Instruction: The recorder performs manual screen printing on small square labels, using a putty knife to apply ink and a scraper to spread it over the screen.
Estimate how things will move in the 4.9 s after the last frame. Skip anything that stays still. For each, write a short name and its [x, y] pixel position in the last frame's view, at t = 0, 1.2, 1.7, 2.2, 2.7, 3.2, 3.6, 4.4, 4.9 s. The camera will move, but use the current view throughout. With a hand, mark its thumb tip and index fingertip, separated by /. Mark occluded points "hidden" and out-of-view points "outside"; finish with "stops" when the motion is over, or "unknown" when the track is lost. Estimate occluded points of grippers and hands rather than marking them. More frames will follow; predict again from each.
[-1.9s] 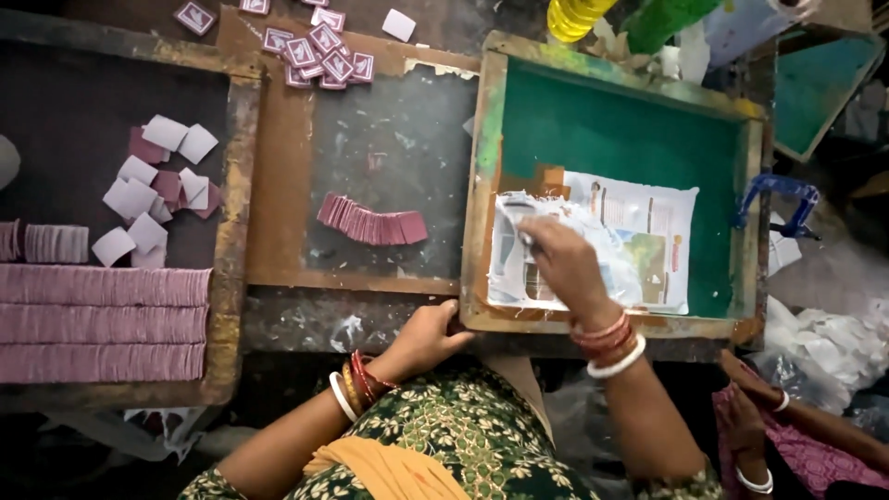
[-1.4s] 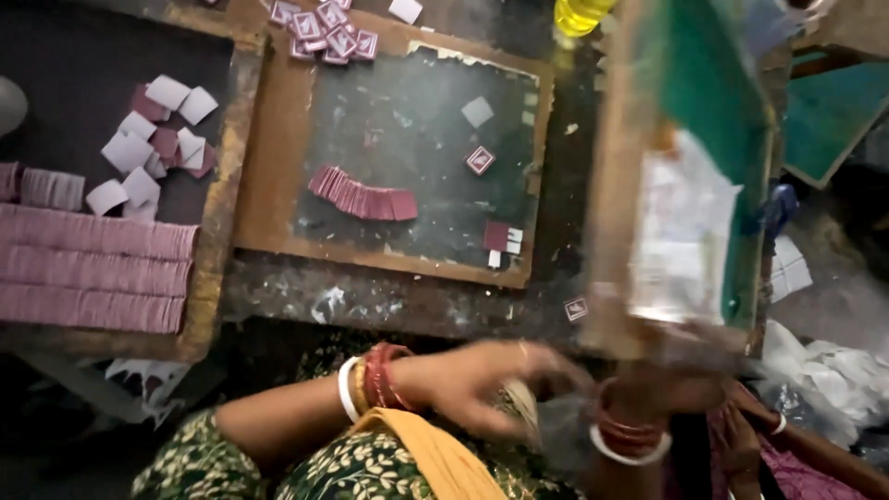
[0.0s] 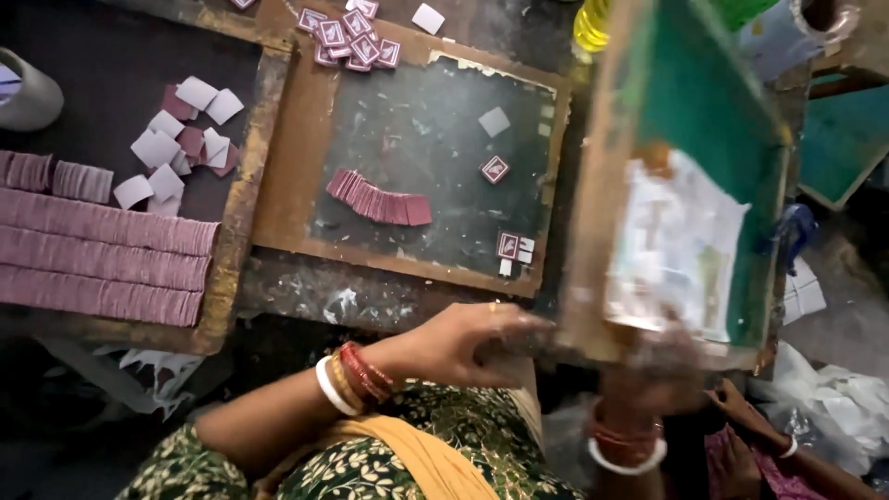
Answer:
wooden printing screen with green mesh: [683, 181] [748, 203] [739, 200] [756, 205] [757, 211] [624, 194] [623, 195] [742, 200] [752, 207]
ink-covered scraper: [653, 308] [802, 343] [801, 328] [806, 321] [802, 324] [522, 278] [501, 231] [779, 318] [802, 326]
small square maroon label: hidden hidden [425, 227] [469, 242] [505, 244] hidden hidden [501, 246] hidden
left hand: [510, 371]/[534, 328] [459, 195]/[459, 154] [416, 213]/[399, 170] [468, 259]/[475, 246] [496, 261]/[509, 253] [462, 297]/[442, 299] [450, 313]/[432, 292] [491, 231]/[487, 225] [441, 232]/[433, 221]
right hand: [617, 319]/[628, 309] [781, 401]/[829, 383] [804, 393]/[834, 388] [815, 386]/[842, 370] [819, 372]/[838, 360] [537, 286]/[537, 264] [503, 255]/[492, 244] [789, 376]/[813, 363] [819, 383]/[836, 366]

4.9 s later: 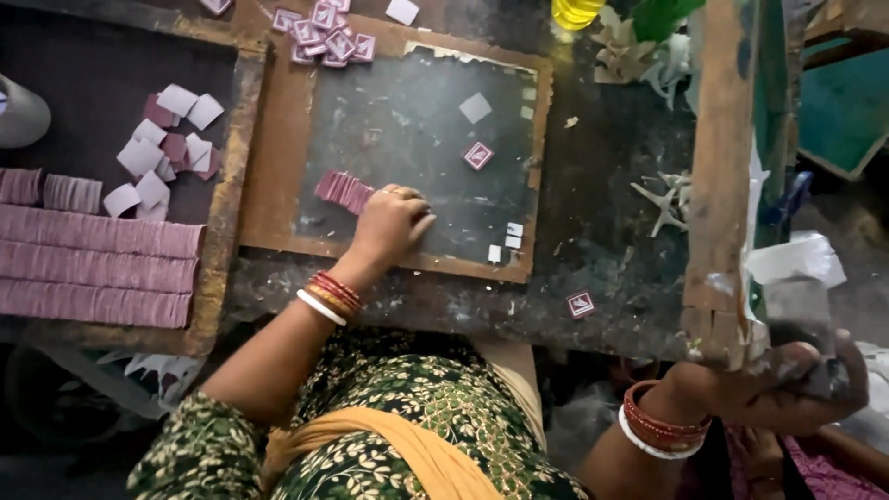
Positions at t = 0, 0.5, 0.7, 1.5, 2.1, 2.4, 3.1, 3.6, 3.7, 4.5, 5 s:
wooden printing screen with green mesh: [740, 174] [731, 172] [748, 184] [610, 171] [629, 162] [702, 158] [725, 172] [726, 175] [724, 176] [608, 172] [654, 146]
ink-covered scraper: [795, 294] [774, 283] [788, 296] [492, 198] [558, 282] [731, 274] [777, 297] [763, 287] [761, 288] [485, 194] [591, 273]
small square maroon label: [424, 215] [491, 228] [503, 228] [489, 226] [476, 225] [484, 223] hidden hidden hidden hidden hidden
small square maroon label: hidden hidden hidden hidden hidden hidden [417, 210] [498, 225] [498, 228] [489, 224] [481, 221]
left hand: [431, 218]/[423, 208] [479, 242]/[494, 227] [490, 249]/[504, 237] [444, 300]/[421, 279] [471, 322]/[463, 289] [479, 209]/[467, 207] [427, 221]/[423, 218] [494, 250]/[501, 238] [494, 250]/[501, 239] [432, 298]/[416, 277] [475, 324]/[489, 293]
right hand: [812, 352]/[831, 334] [800, 336]/[821, 326] [809, 351]/[828, 336] [498, 213]/[487, 194] [549, 292]/[554, 278] [734, 331]/[768, 315] [787, 353]/[809, 335] [776, 346]/[800, 328] [774, 346]/[799, 329] [484, 216]/[479, 202] [582, 293]/[588, 279]

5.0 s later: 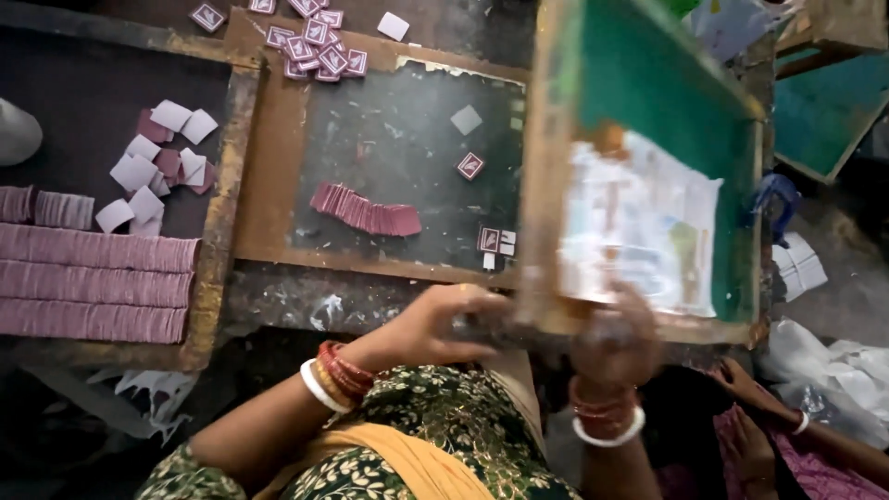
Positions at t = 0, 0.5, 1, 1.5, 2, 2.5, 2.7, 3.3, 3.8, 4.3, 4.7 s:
wooden printing screen with green mesh: [650, 164] [734, 166] [789, 160] [799, 165] [773, 197] [702, 196] [629, 210] [625, 206] [663, 180] [720, 189] [739, 199]
ink-covered scraper: [597, 285] [760, 302] [752, 362] [752, 357] [779, 309] [635, 311] [598, 274] [518, 212] [610, 299] [768, 299] [804, 316]
small square maroon label: [489, 239] [477, 205] hidden hidden hidden hidden hidden hidden hidden hidden hidden
small square maroon label: hidden hidden hidden hidden [508, 245] [502, 243] [502, 243] [502, 243] [502, 243] [477, 172] hidden
left hand: [488, 338]/[499, 307] [450, 190]/[444, 184] [366, 232]/[377, 222] [474, 264]/[482, 235] [502, 271]/[511, 254] [504, 325]/[510, 317] [473, 323]/[451, 308] [456, 322]/[438, 302] [499, 345]/[501, 308] [448, 170]/[442, 178] [433, 227]/[424, 230]
right hand: [590, 304]/[595, 290] [769, 356]/[785, 341] [753, 342]/[770, 330] [752, 339]/[771, 333] [796, 362]/[811, 349] [636, 315]/[639, 299] [598, 282]/[602, 272] [511, 231]/[505, 218] [587, 309]/[594, 295] [780, 349]/[798, 338] [807, 369]/[822, 355]

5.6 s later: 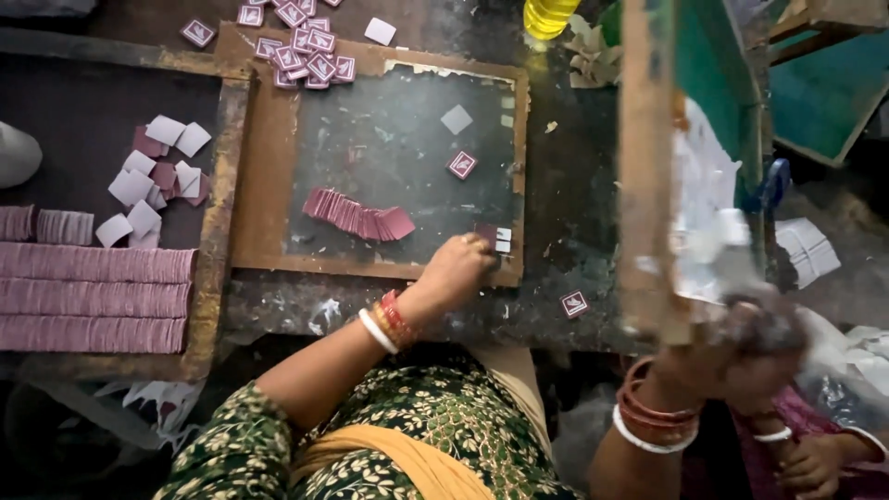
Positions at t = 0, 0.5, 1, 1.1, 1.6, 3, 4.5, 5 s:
wooden printing screen with green mesh: [690, 167] [601, 182] [606, 169] [632, 154] [684, 152] [693, 156] [661, 144] [682, 158]
ink-covered scraper: [739, 264] [489, 208] [544, 290] [616, 287] [734, 259] [747, 268] [687, 250] [726, 268]
small square maroon label: [485, 235] [482, 236] [480, 238] [479, 238] [392, 97] hidden hidden hidden
left hand: [480, 271]/[488, 266] [442, 312]/[423, 288] [466, 328]/[467, 295] [485, 294]/[491, 270] [409, 154]/[405, 160] [482, 260]/[490, 249] [468, 219]/[461, 218] [465, 215]/[459, 215]
right hand: [734, 313]/[744, 297] [490, 221]/[488, 210] [548, 296]/[547, 282] [605, 293]/[611, 282] [748, 312]/[765, 302] [767, 315]/[790, 303] [698, 299]/[715, 282] [743, 313]/[767, 303]

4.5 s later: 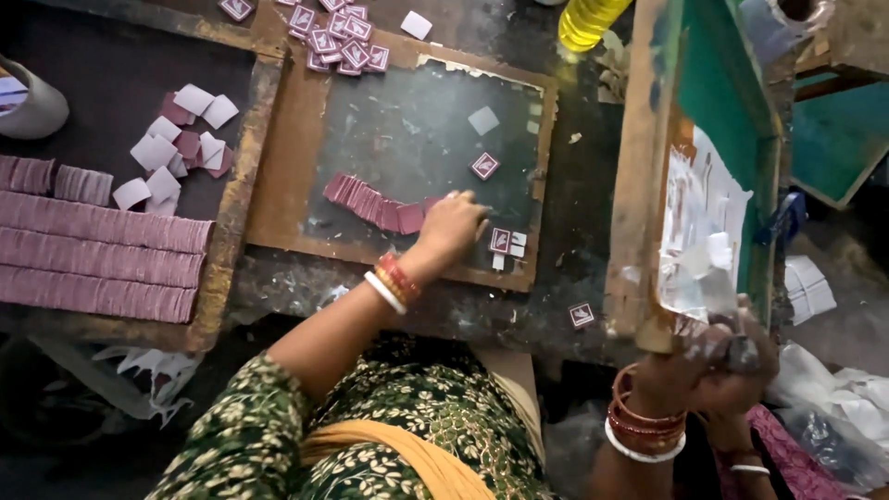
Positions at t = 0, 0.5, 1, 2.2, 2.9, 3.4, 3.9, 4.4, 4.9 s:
wooden printing screen with green mesh: [699, 174] [717, 189] [721, 185] [630, 168] [605, 200] [704, 176] [724, 182] [721, 187] [728, 189]
ink-covered scraper: [714, 281] [751, 303] [756, 308] [581, 297] [484, 292] [718, 283] [765, 304] [761, 299] [748, 300]
small square maroon label: hidden hidden hidden hidden [405, 220] [405, 220] [431, 228] [456, 236] [499, 241]
left hand: [487, 227]/[481, 225] [486, 222]/[479, 222] [435, 175]/[427, 168] [458, 277]/[466, 290] [450, 319]/[441, 286] [488, 222]/[479, 220] [424, 214]/[410, 207] [458, 252]/[458, 247] [493, 263]/[504, 252]
right hand: [721, 331]/[738, 316] [766, 349]/[789, 342] [775, 354]/[796, 347] [578, 302]/[582, 286] [498, 308]/[487, 287] [729, 335]/[750, 325] [777, 358]/[800, 347] [778, 351]/[794, 340] [768, 355]/[786, 344]

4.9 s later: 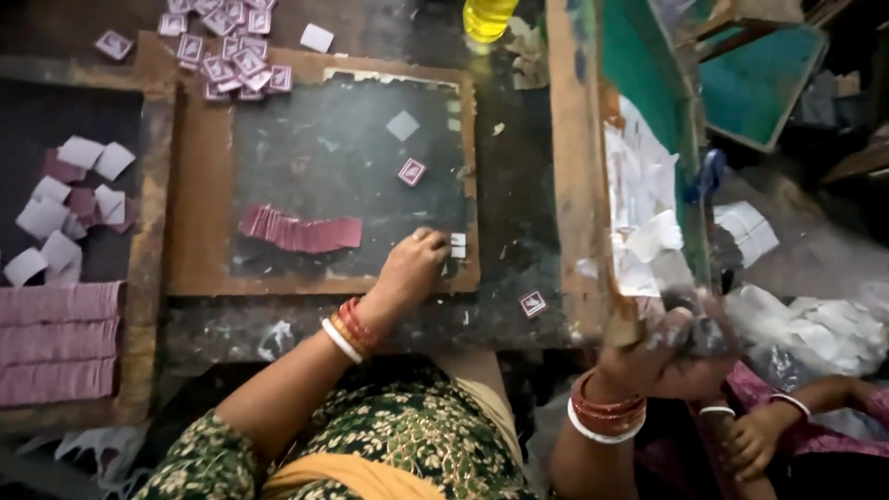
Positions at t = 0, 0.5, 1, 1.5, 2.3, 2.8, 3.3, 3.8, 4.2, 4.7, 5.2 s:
wooden printing screen with green mesh: [628, 160] [589, 141] [549, 183] [547, 181] [601, 145] [618, 151] [623, 159] [629, 154] [545, 172] [540, 185] [605, 151]
ink-covered scraper: [665, 264] [582, 289] [471, 235] [442, 213] [637, 251] [676, 263] [674, 262] [675, 259] [476, 283] [432, 270] [636, 262]
small square maroon label: hidden hidden hidden hidden hidden [361, 248] [436, 230] [446, 242] stops
left hand: [440, 266]/[448, 253] [444, 309]/[454, 297] [414, 327]/[394, 312] [412, 326]/[387, 307] [429, 230]/[420, 231] [367, 244]/[359, 239] [431, 260]/[440, 248] [445, 267]/[452, 258] [418, 308]/[404, 304] [404, 323]/[385, 306] [441, 254]/[438, 250]
right hand: [688, 315]/[707, 300] [570, 294]/[578, 280] [479, 254]/[465, 240] [444, 228]/[434, 218] [646, 301]/[670, 283] [688, 315]/[709, 301] [688, 307]/[712, 296] [693, 310]/[721, 297] [487, 285]/[485, 272] [443, 282]/[428, 273] [635, 294]/[650, 281]

